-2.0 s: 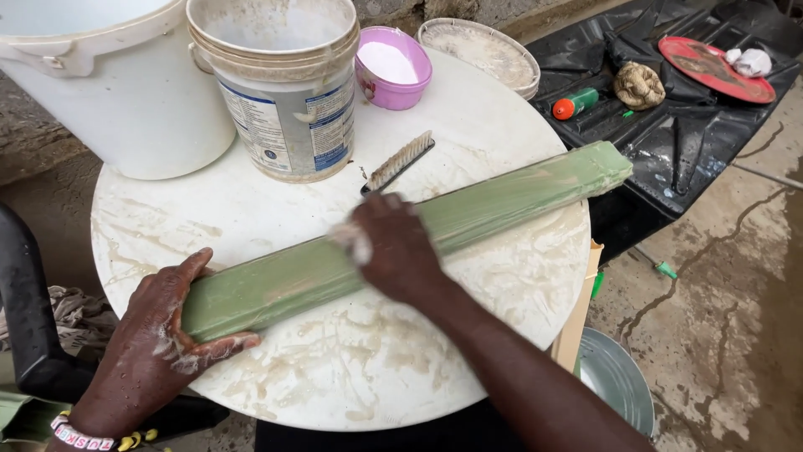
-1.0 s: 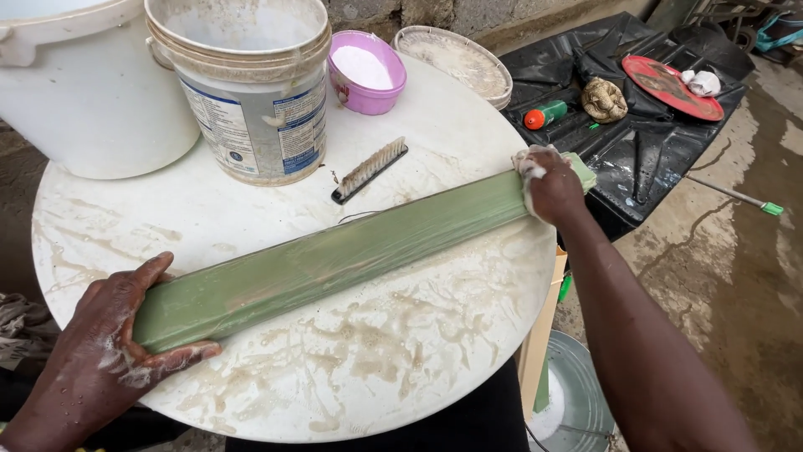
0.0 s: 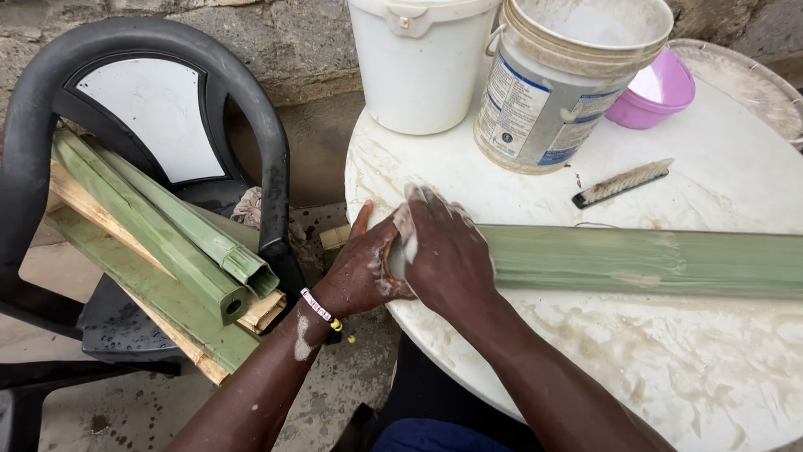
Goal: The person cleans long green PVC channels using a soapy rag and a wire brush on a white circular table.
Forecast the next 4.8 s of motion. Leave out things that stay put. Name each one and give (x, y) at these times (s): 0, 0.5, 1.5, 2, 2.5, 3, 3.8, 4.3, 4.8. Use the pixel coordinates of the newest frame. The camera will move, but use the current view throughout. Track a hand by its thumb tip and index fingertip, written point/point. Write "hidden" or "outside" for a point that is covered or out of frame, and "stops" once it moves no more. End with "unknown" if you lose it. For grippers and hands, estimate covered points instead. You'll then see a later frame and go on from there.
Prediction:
long green PVC channel: (640, 261) (648, 269) (653, 274) (681, 278) (613, 271) (628, 265) (617, 261) (622, 269) (725, 268)
soapy rag: (408, 226) (414, 223) (427, 293) (577, 268) (745, 281) (552, 260) (774, 248) (742, 267) (615, 265)
left hand: (435, 301)/(412, 202) (441, 308)/(424, 214) (425, 308)/(423, 231) (430, 313)/(430, 233) (420, 310)/(421, 234) (403, 284)/(418, 221) (436, 283)/(424, 232) (434, 291)/(422, 235) (438, 294)/(420, 230)
right hand: (406, 231)/(408, 195) (415, 217)/(422, 186) (425, 283)/(461, 220) (561, 255)/(603, 228) (756, 250)/(762, 228) (549, 252)/(566, 217) (764, 218)/(773, 237) (745, 247)/(712, 240) (612, 255)/(612, 240)

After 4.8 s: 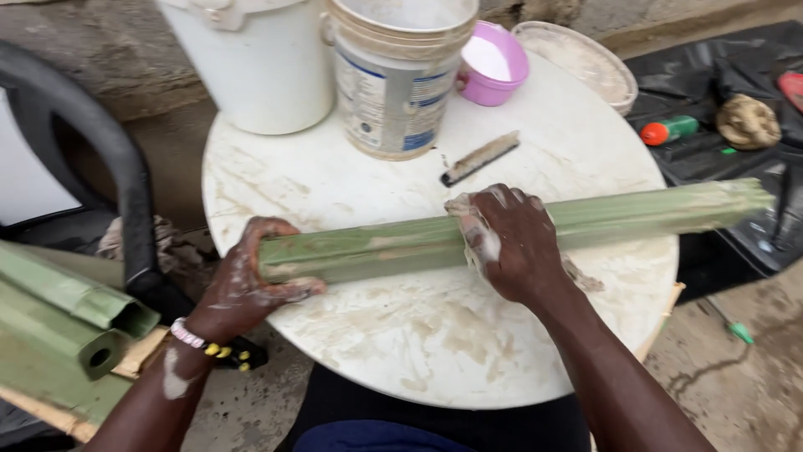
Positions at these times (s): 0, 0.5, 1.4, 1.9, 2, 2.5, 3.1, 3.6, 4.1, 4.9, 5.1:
long green PVC channel: (558, 223) (502, 242) (497, 242) (493, 238) (498, 241) (491, 239) (489, 237) (488, 238) (487, 238) (486, 245) (520, 241)
soapy rag: (474, 235) (332, 251) (363, 236) (315, 257) (310, 255) (297, 263) (293, 266) (317, 244) (294, 260) (523, 235) (355, 243)
left hand: (317, 291)/(290, 228) (325, 304)/(310, 239) (333, 289)/(318, 227) (332, 287)/(318, 226) (331, 286)/(317, 241) (335, 285)/(312, 227) (335, 293)/(316, 223) (343, 296)/(318, 224) (337, 291)/(315, 225) (342, 296)/(318, 246) (343, 296)/(327, 246)
right hand: (468, 227)/(472, 212) (325, 263)/(330, 246) (358, 243)/(354, 222) (325, 286)/(291, 258) (320, 271)/(300, 251) (286, 268)/(290, 247) (289, 278)/(282, 239) (311, 246)/(305, 226) (277, 254)/(293, 237) (520, 217)/(534, 210) (343, 241)/(361, 229)

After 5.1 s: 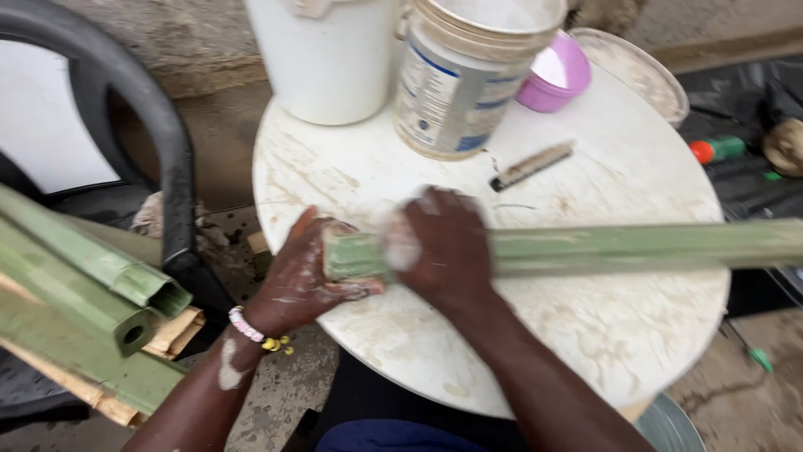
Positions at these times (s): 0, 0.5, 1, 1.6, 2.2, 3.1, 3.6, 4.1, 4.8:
long green PVC channel: (571, 251) (540, 248) (402, 228) (428, 239) (450, 242) (460, 218) (453, 219) (449, 213) (449, 213)
soapy rag: (399, 242) (669, 228) (522, 213) (660, 240) (559, 243) (699, 232) (670, 223) (710, 198) (649, 196)
left hand: (383, 296)/(366, 243) (370, 295)/(357, 246) (232, 252)/(233, 188) (344, 272)/(372, 205) (446, 277)/(446, 211) (469, 255)/(437, 210) (461, 258)/(435, 209) (463, 255)/(440, 203) (468, 252)/(443, 199)
right hand: (387, 240)/(406, 229) (680, 204)/(677, 202) (522, 197)/(533, 203) (672, 228)/(679, 231) (548, 246)/(565, 227) (714, 220)/(726, 212) (678, 204)/(688, 214) (727, 169)/(728, 154) (659, 185)/(655, 177)

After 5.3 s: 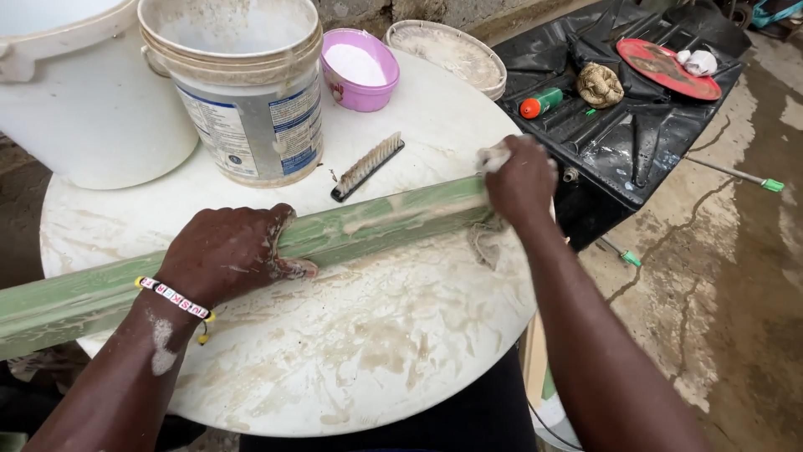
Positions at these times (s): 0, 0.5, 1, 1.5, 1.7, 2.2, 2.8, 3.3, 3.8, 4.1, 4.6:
long green PVC channel: (291, 241) (288, 242) (237, 258) (233, 259) (245, 257) (240, 258) (321, 238) (316, 261) (278, 286) (270, 294) (258, 293)
soapy rag: (492, 169) (476, 173) (485, 177) (448, 206) (446, 205) (478, 201) (448, 190) (337, 216) (482, 195) (461, 211) (479, 231)
left hand: (305, 266)/(285, 231) (308, 268)/(287, 228) (296, 269)/(287, 223) (309, 266)/(294, 217) (319, 266)/(305, 214) (318, 266)/(303, 215) (290, 267)/(289, 242) (286, 278)/(300, 254) (337, 302)/(320, 253) (341, 311)/(344, 247) (323, 318)/(281, 252)
right hand: (495, 171)/(504, 154) (470, 171)/(489, 160) (488, 181)/(498, 160) (438, 203)/(439, 189) (430, 207)/(429, 200) (467, 205)/(465, 187) (446, 184)/(462, 158) (342, 231)/(337, 200) (484, 151)/(487, 142) (464, 198)/(478, 188) (487, 196)/(497, 173)

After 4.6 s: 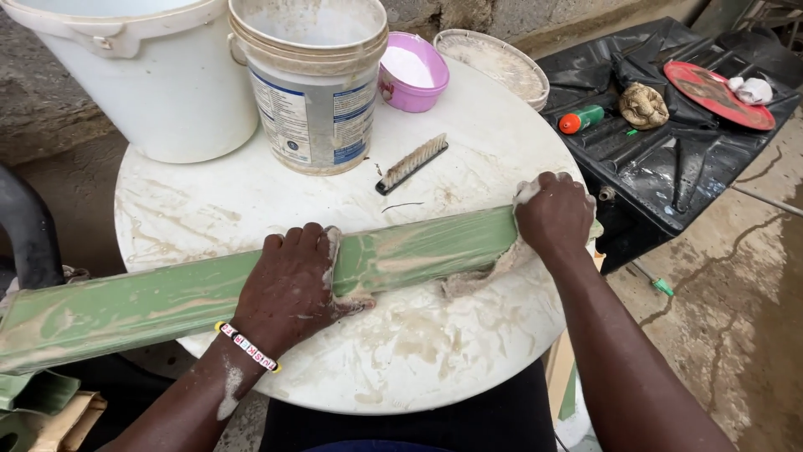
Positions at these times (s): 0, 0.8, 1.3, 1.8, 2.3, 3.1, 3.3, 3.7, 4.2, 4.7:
long green PVC channel: (307, 272) (346, 268) (341, 263) (340, 261) (340, 260) (346, 261) (350, 260) (350, 259) (351, 271) (360, 268)
soapy rag: (517, 239) (570, 230) (562, 248) (569, 244) (559, 243) (565, 239) (569, 237) (549, 225) (535, 237) (430, 227)
left hand: (366, 303)/(331, 237) (370, 310)/(315, 264) (368, 308)/(320, 256) (370, 304)/(321, 252) (366, 305)/(321, 256) (378, 298)/(329, 229) (377, 304)/(331, 236) (384, 295)/(333, 237) (372, 300)/(337, 248) (329, 288)/(339, 264)
right hand: (529, 205)/(542, 183) (594, 224)/(590, 217) (578, 229)/(577, 243) (599, 208)/(623, 192) (595, 211)/(598, 183) (595, 194)/(601, 197) (606, 209)/(596, 207) (565, 190)/(577, 174) (528, 165)/(544, 163) (417, 224)/(433, 220)

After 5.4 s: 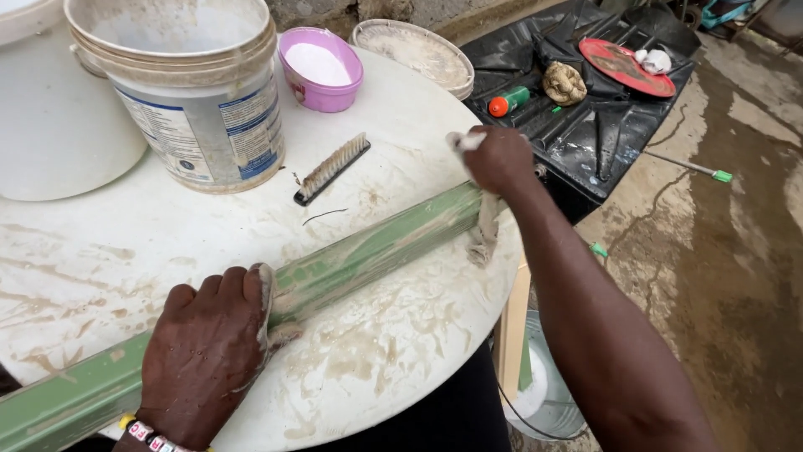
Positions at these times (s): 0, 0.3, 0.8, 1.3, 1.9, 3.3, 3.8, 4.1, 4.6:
long green PVC channel: (282, 291) (283, 293) (283, 293) (283, 293) (257, 304) (306, 272) (286, 281) (305, 269) (282, 278)
soapy rag: (479, 188) (513, 169) (501, 172) (381, 217) (373, 221) (221, 286) (459, 199) (206, 278) (442, 206)
left hand: (240, 314)/(253, 282) (245, 321)/(259, 281) (260, 316)/(261, 276) (275, 323)/(261, 281) (276, 323)/(257, 276) (152, 394)/(69, 353) (146, 391)/(69, 344) (151, 384)/(92, 324) (146, 383)/(79, 333)
right hand: (450, 132)/(468, 136) (510, 129)/(529, 159) (503, 139)/(495, 144) (365, 211)/(376, 213) (372, 230)/(365, 203) (213, 275)/(229, 262) (453, 177)/(467, 170) (223, 303)/(217, 267) (450, 201)/(437, 197)

